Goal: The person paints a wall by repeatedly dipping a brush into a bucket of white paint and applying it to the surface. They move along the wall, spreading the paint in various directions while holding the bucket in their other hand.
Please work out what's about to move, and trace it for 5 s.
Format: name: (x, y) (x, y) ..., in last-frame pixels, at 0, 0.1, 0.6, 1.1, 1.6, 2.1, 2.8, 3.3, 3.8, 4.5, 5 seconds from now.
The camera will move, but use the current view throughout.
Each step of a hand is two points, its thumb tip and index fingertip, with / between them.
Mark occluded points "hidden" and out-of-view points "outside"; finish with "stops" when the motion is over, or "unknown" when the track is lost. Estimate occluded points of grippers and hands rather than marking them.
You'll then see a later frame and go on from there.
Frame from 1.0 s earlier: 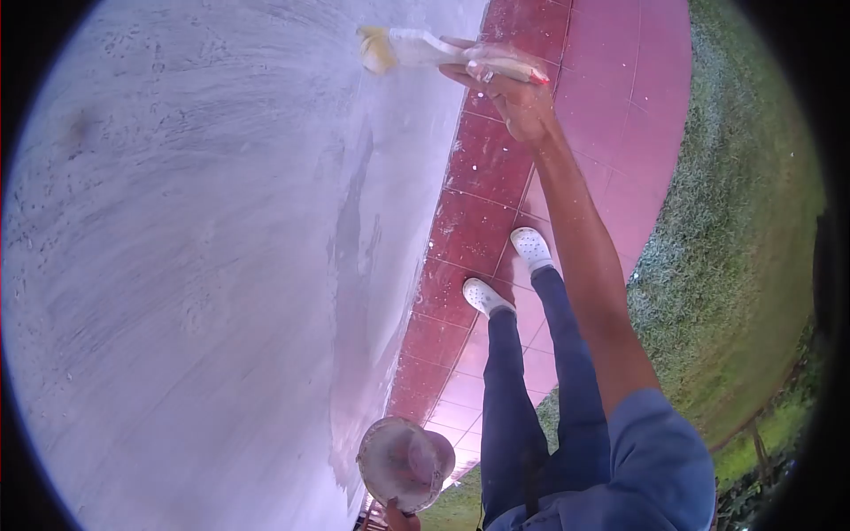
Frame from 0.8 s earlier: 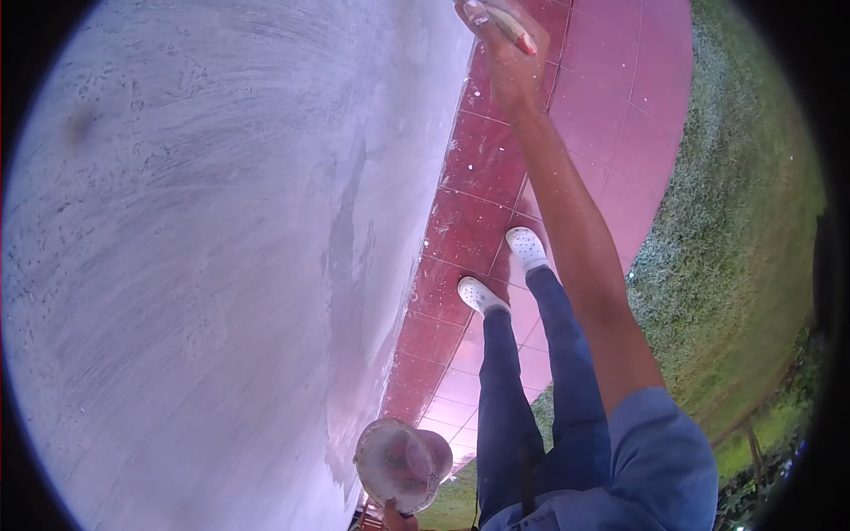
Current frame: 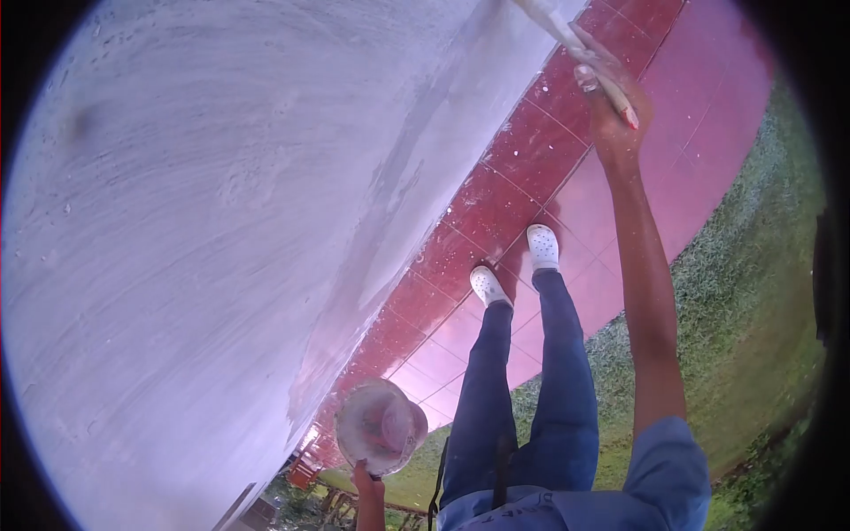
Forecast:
wide paint brush: (563, 33) (602, 26) (336, 347) (484, 111) (361, 324) (607, 72) (452, 310) (563, 237) (590, 13) outside (517, 80)
small pink paint bucket: (380, 426) (385, 429) (395, 438) (393, 436) (391, 427) (391, 435) (389, 428) (395, 422) (393, 421) (389, 414) (392, 421)
left hand: (364, 459)/(363, 453) (369, 461)/(367, 456) (384, 467)/(383, 463) (380, 465)/(377, 462) (377, 456)/(375, 450) (380, 464)/(377, 457) (378, 457)/(377, 449) (384, 451)/(382, 443) (384, 447)/(387, 445) (377, 437)/(382, 436) (379, 451)/(383, 451)
right hand: (557, 80)/(555, 65) (579, 67)/(579, 50) (363, 364)/(356, 363) (502, 146)/(491, 137) (385, 334)/(383, 334) (574, 63)/(565, 48) (467, 300)/(463, 299) (579, 273)/(573, 261) (584, 49)/(563, 48) (588, 22)/(579, 37) (539, 91)/(544, 106)

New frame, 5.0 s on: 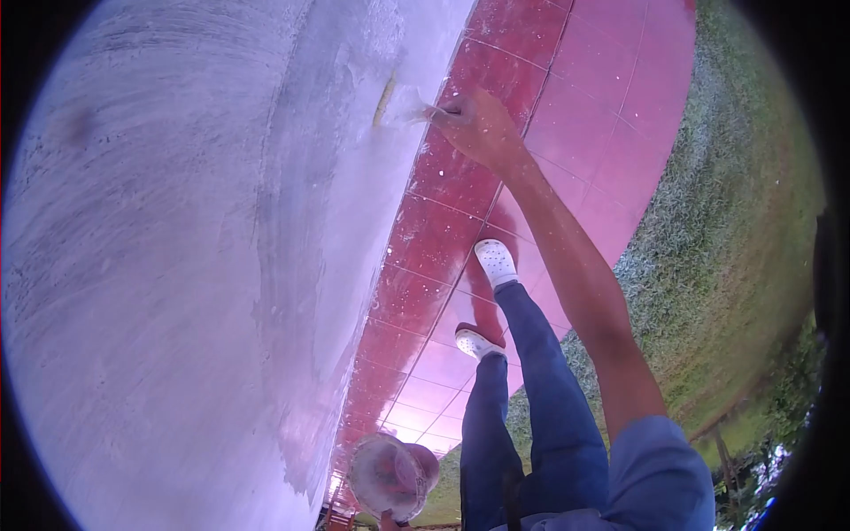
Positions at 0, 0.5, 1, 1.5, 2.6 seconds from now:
wide paint brush: (409, 108) (441, 148) (363, 153) (324, 237) (371, 261)
small pink paint bucket: (393, 477) (397, 474) (405, 474) (407, 474) (423, 484)
left hand: (390, 508)/(394, 507) (393, 505)/(391, 499) (404, 507)/(399, 499) (404, 505)/(402, 498) (424, 511)/(422, 505)
right hand: (437, 115)/(449, 128) (443, 144)/(450, 152) (398, 176)/(389, 191) (390, 261)/(382, 256) (391, 270)/(394, 272)

